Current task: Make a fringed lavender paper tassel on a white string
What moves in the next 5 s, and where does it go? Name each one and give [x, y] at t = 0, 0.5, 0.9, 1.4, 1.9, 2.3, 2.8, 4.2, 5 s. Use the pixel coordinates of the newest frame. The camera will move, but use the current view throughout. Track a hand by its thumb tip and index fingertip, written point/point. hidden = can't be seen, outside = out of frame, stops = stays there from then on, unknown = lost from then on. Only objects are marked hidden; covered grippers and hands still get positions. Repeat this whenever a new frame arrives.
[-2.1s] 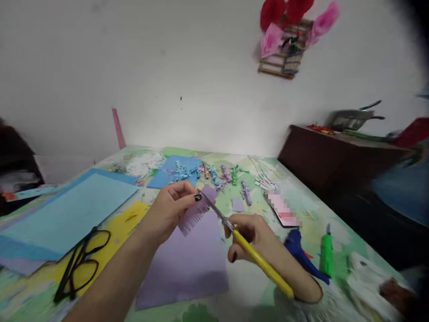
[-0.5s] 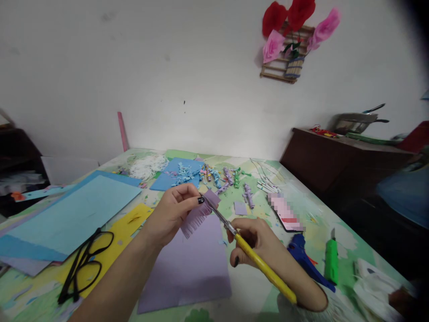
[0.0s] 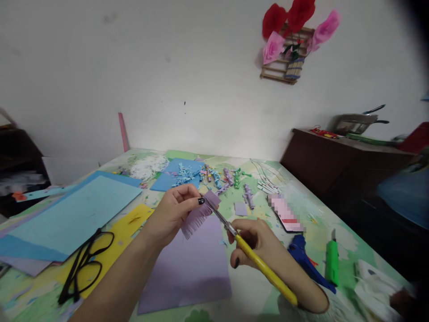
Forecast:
right hand: [219, 264]/[237, 249] [221, 263]/[233, 247] [226, 260]/[230, 246] [224, 260]/[231, 244] [225, 260]/[231, 244] [224, 257]/[230, 244] [226, 258]/[232, 244] [223, 262]/[236, 248] [222, 260]/[239, 248]

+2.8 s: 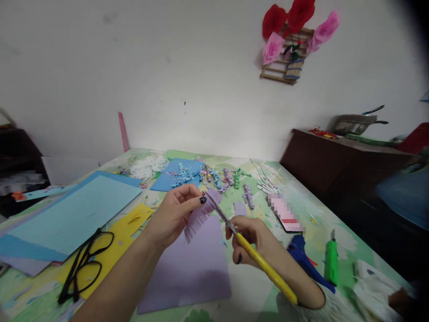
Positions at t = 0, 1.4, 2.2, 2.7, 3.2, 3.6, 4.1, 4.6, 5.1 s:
right hand: [226, 257]/[232, 244] [224, 261]/[237, 247] [222, 260]/[239, 248] stops

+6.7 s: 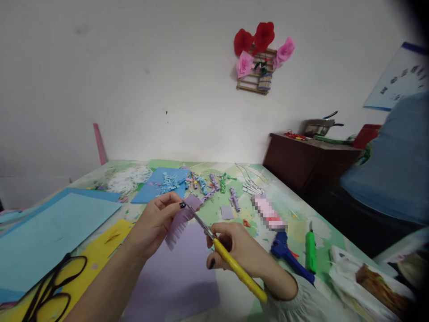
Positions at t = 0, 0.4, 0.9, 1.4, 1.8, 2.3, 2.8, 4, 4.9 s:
fringed lavender paper strip: [182, 220] [171, 235] [164, 304] [170, 269] [172, 285] [174, 291] [173, 293] [174, 294] [175, 296]
scissors with yellow and red handles: [222, 250] [238, 273] [230, 292] [226, 277] [225, 309] [220, 317] stops
left hand: [190, 202]/[180, 208] [177, 217]/[170, 220] [183, 269]/[176, 267] [172, 259]/[168, 260] [174, 268]/[170, 271] [176, 275]/[172, 279] [174, 276]/[169, 279] [178, 275]/[171, 280] [177, 277]/[172, 283]
right hand: [202, 269]/[214, 253] [217, 287]/[223, 274] [216, 296]/[215, 298] [214, 289]/[217, 284] outside/[223, 317] outside/[216, 321] outside outside outside

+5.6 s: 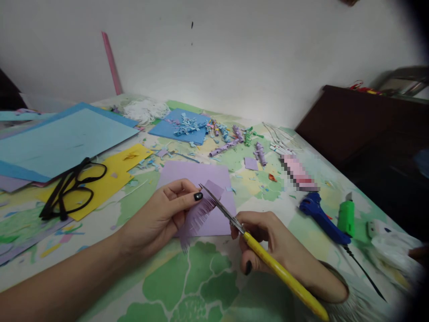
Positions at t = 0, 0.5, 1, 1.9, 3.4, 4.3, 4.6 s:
right hand: [235, 270]/[245, 251] [231, 264]/[240, 250] [232, 265]/[238, 248] [228, 264]/[240, 252] [229, 270]/[250, 254] [227, 264]/[246, 252] [230, 263]/[247, 253]

